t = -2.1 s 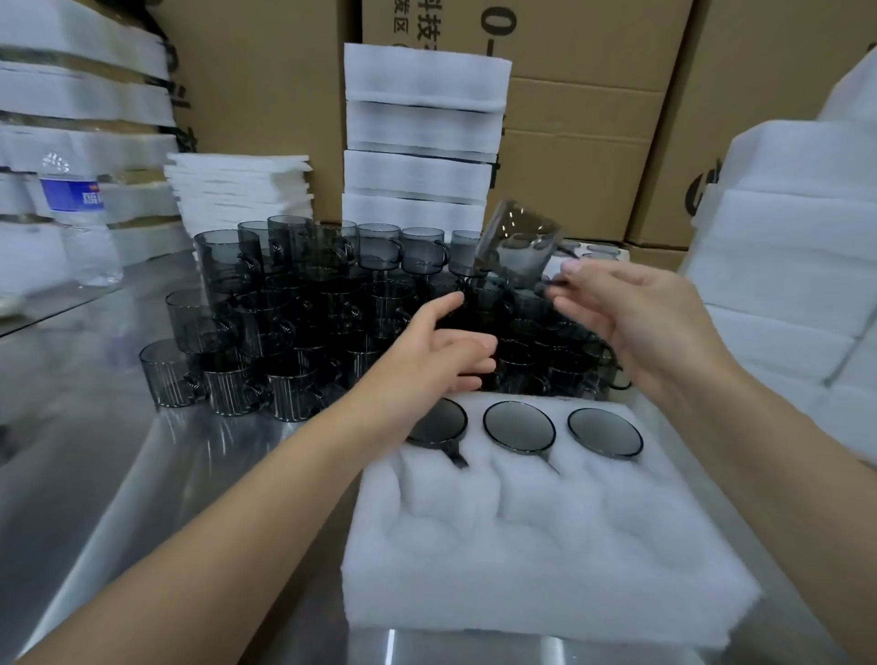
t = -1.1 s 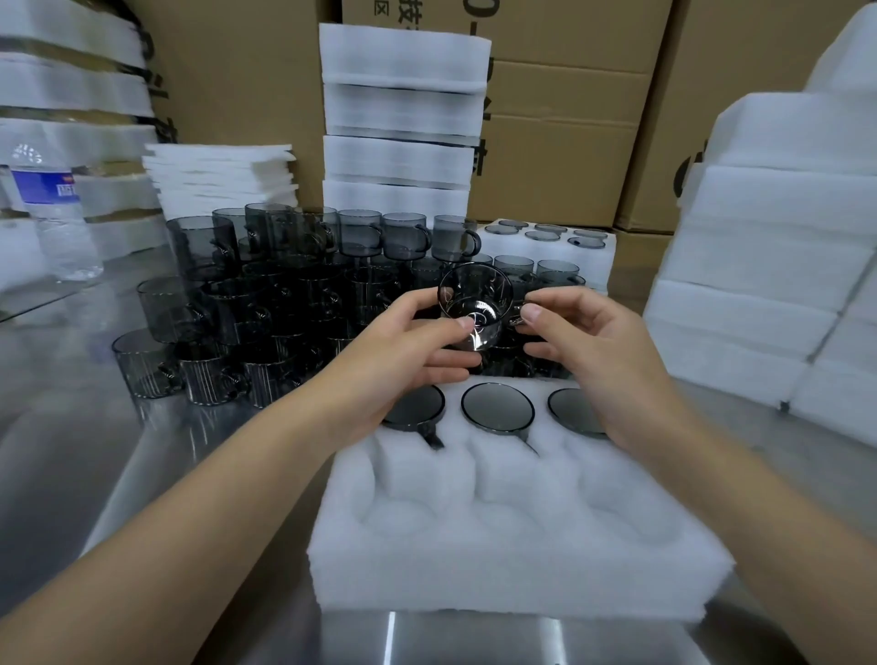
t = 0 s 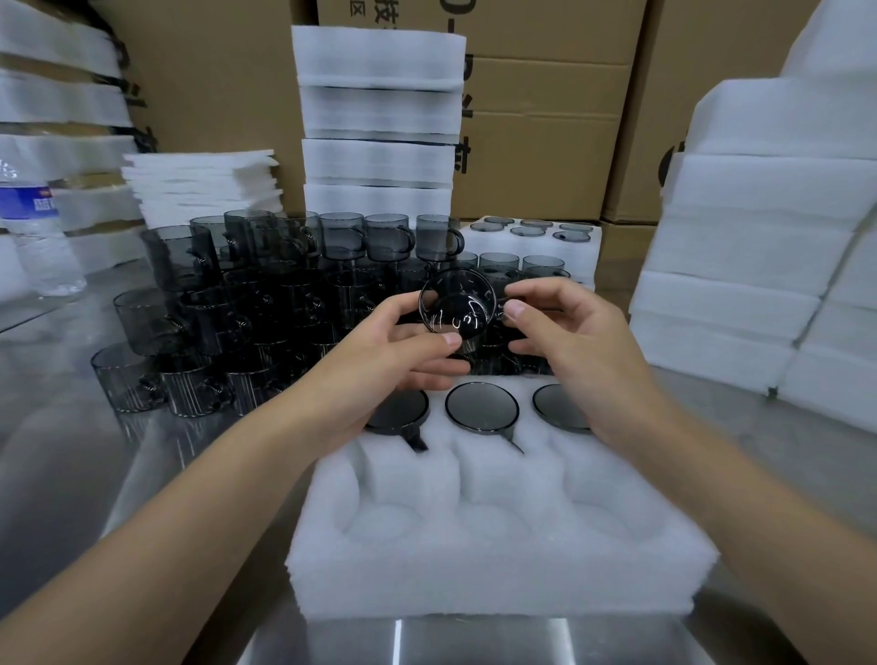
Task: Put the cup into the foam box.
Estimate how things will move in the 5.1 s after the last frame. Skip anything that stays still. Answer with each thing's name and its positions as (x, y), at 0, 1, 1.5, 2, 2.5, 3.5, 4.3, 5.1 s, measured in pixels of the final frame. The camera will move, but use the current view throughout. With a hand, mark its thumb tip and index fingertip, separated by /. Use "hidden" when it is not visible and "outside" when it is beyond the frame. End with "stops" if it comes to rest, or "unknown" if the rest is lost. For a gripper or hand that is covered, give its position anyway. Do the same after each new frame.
smoky glass cup: (458, 304) (469, 307) (403, 409) (387, 467) (389, 481) (394, 491) (390, 494) (387, 493)
left hand: (457, 336)/(449, 292) (474, 358)/(441, 313) (333, 384)/(347, 362) (349, 422)/(407, 366) (348, 459)/(425, 383) (357, 489)/(418, 430) (335, 274)/(333, 260) (219, 248)/(199, 234)
right hand: (504, 301)/(504, 288) (470, 351)/(480, 249) (391, 486)/(366, 357) (376, 531)/(338, 403) (382, 526)/(340, 410) (384, 551)/(355, 462) (382, 548)/(359, 456) (390, 546)/(357, 447)

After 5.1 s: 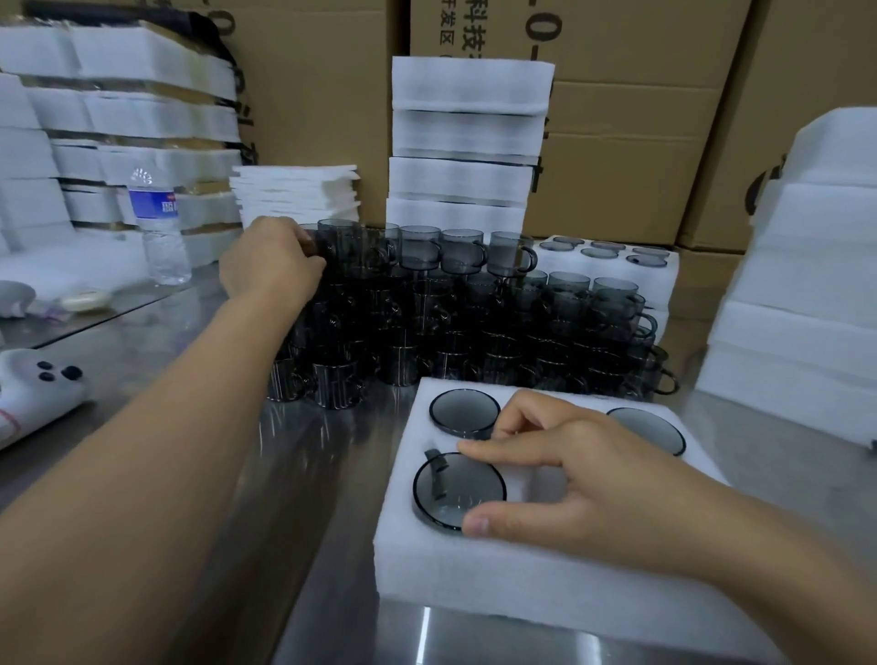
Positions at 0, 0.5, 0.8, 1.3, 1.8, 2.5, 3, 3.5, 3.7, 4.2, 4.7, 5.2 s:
smoky glass cup: (459, 491) (455, 439) stops
smoky glass cup: (293, 250) (552, 288) (486, 235) (486, 238) (525, 298) (543, 329) (555, 325) (558, 329) (553, 328) (550, 331) (558, 336) (550, 334)
white six-slot foam box: (559, 514) (559, 514) (569, 509) (546, 463) (541, 457) stops
left hand: (317, 253)/(301, 239) (557, 316)/(552, 303) (492, 262)/(484, 250) (491, 272)/(483, 263) (529, 329)/(522, 308) (529, 374)/(512, 271) (519, 351)/(515, 301) (520, 339)/(517, 303) (510, 329)/(517, 306) (503, 335)/(517, 309) (516, 339)/(522, 311) (506, 319)/(521, 310)
right hand: (476, 535)/(435, 444) (566, 473)/(516, 422) (593, 599)/(493, 479) (552, 518)/(497, 442) (555, 391)/(543, 400) (563, 347)/(558, 311) (566, 345)/(553, 314) (562, 355)/(552, 319) (558, 351)/(554, 310) (550, 364)/(553, 304) (556, 367)/(549, 304) (540, 381)/(547, 305)

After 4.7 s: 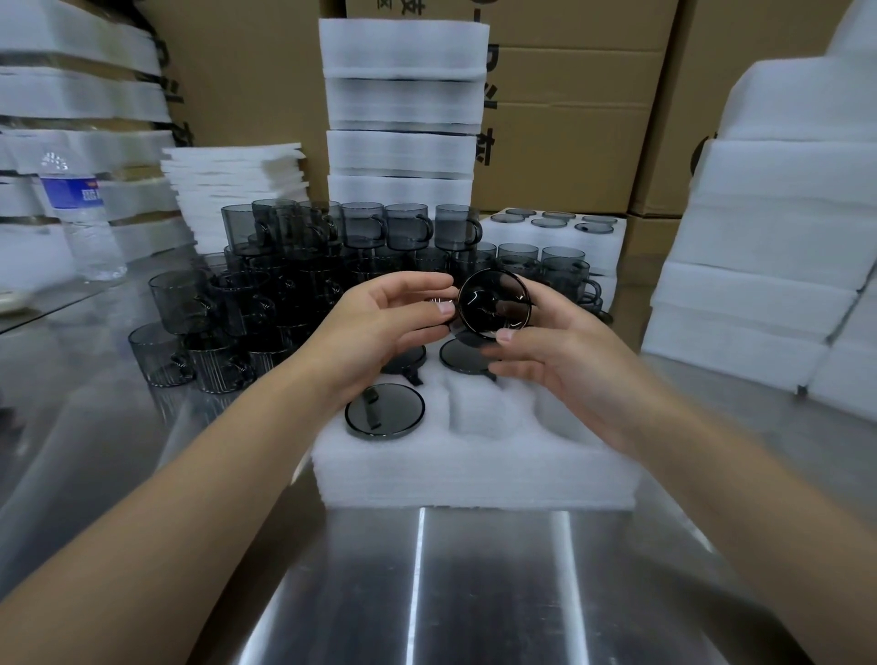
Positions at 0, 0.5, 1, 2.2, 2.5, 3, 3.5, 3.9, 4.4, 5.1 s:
smoky glass cup: (493, 304) (484, 302) (496, 364) (479, 399) (480, 400) (481, 403) (483, 411) stops
left hand: (450, 310)/(456, 281) (441, 291)/(456, 280) (460, 309)/(472, 294) (467, 392)/(483, 318) (467, 398)/(485, 331) (467, 410)/(492, 345) (469, 423)/(499, 357) (471, 424)/(502, 360) (475, 421)/(503, 355) (390, 227)/(396, 193)
right hand: (493, 336)/(486, 273) (476, 350)/(480, 273) (473, 400)/(469, 324) (479, 334)/(471, 334) (478, 346)/(463, 357) (479, 354)/(464, 368) (471, 373)/(458, 368) (469, 376)/(460, 368) (460, 370)/(458, 378) (456, 395)/(453, 363)

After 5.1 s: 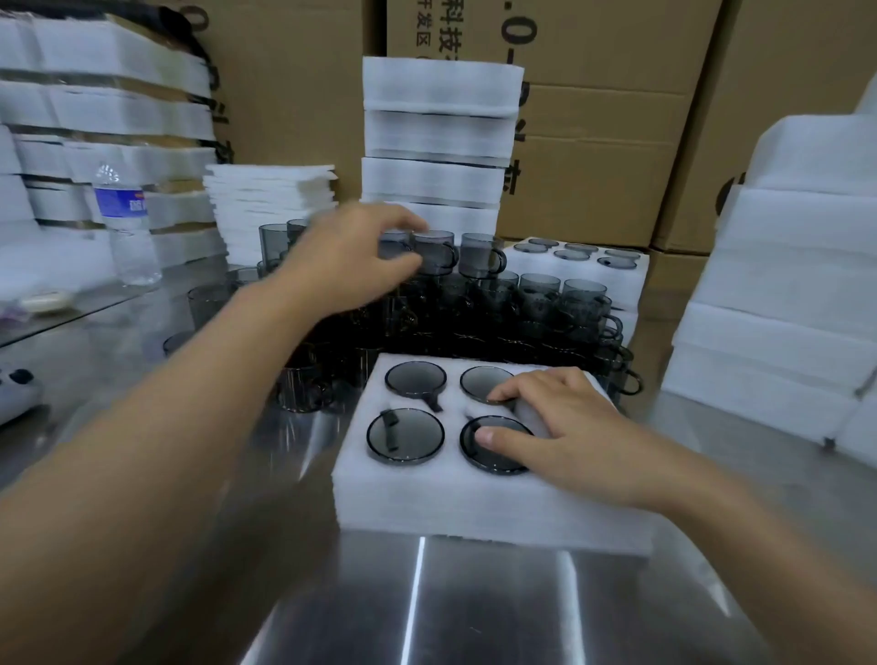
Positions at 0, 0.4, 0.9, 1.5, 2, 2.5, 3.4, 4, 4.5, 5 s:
smoky glass cup: (277, 245) (281, 245) (285, 244) (449, 188) (527, 350) (528, 344) (522, 333) (528, 330) stops
left hand: (419, 256)/(427, 224) (314, 264)/(289, 229) (289, 268)/(279, 239) (464, 233)/(457, 181) (534, 386)/(546, 319) (521, 394)/(554, 291) (502, 365)/(487, 351) (518, 356)/(494, 350) (514, 356)/(491, 351) (507, 348)/(492, 343)
right hand: (475, 426)/(473, 392) (485, 422)/(472, 392) (488, 423)/(471, 395) (531, 323)/(508, 352) (566, 306)/(542, 326) (550, 315)/(543, 328) (539, 337)/(537, 320) (542, 336)/(533, 330) (539, 332)/(532, 331) (539, 337)/(538, 317)

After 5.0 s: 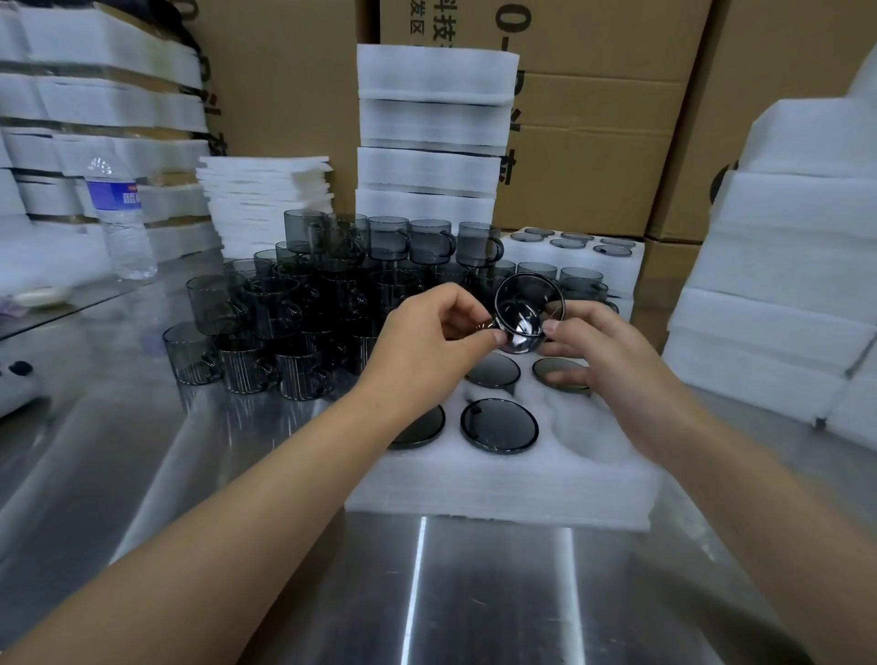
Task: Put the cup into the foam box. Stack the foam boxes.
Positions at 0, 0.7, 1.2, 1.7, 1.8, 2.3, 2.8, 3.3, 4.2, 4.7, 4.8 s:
smoky glass cup: (422, 429) (422, 429) (422, 429) (422, 429) (422, 429) (422, 429) (422, 429) (475, 158) (547, 165) (550, 188) hidden
smoky glass cup: (499, 425) (499, 425) (499, 425) (499, 425) (499, 425) (499, 425) (499, 425) (575, 186) (590, 177) (584, 202) (585, 203)
smoky glass cup: (528, 311) (601, 376) (592, 418) (593, 430) (593, 430) (595, 432) (586, 429) (689, 184) (637, 179) (627, 206) (628, 206)
white six-slot foam box: (497, 437) (497, 437) (497, 437) (497, 437) (497, 437) (497, 437) (495, 433) (569, 213) (586, 192) (579, 219) (576, 213)
left hand: (507, 332)/(492, 326) (517, 334)/(528, 323) (506, 326)/(524, 323) (548, 392)/(557, 361) (559, 418)/(578, 395) (550, 429)/(572, 421) (411, 470)/(446, 417) (462, 216)/(475, 193) (521, 176)/(521, 182) (519, 203)/(561, 183) (535, 191)/(578, 175)
right hand: (538, 320)/(537, 301) (574, 371)/(545, 313) (543, 405)/(548, 385) (550, 350)/(546, 345) (556, 367)/(549, 336) (588, 426)/(549, 343) (556, 511)/(550, 422) (679, 287)/(684, 216) (641, 206)/(641, 194) (629, 238)/(626, 217) (625, 197)/(619, 211)

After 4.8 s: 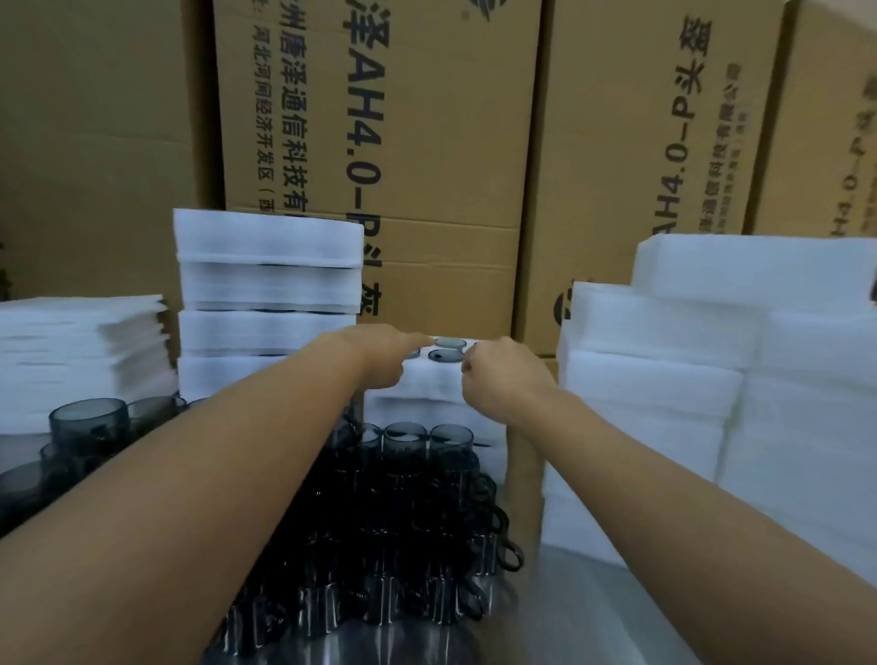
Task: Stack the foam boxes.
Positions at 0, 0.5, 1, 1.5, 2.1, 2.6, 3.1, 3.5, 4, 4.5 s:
white six-slot foam box: (754, 271) (758, 269) (613, 238) outside outside outside outside stops
smoky glass cup: (334, 419) (334, 419) (334, 419) (334, 419) (334, 419) (334, 419) (334, 419) (333, 419) (345, 441) (307, 505)
left hand: (392, 358)/(435, 335) (490, 417)/(524, 401) (241, 498)/(284, 495) (251, 624)/(302, 655) outside/(386, 610) outside outside/(372, 658) outside/(369, 664) (341, 568)/(352, 576) (259, 501)/(284, 506)
right hand: (480, 369)/(477, 381) (649, 281)/(706, 241) (591, 313)/(570, 265) outside outside (376, 528)/(343, 563) (356, 412)/(360, 385) (340, 429)/(363, 441) (377, 468)/(370, 479) (329, 548)/(323, 550)

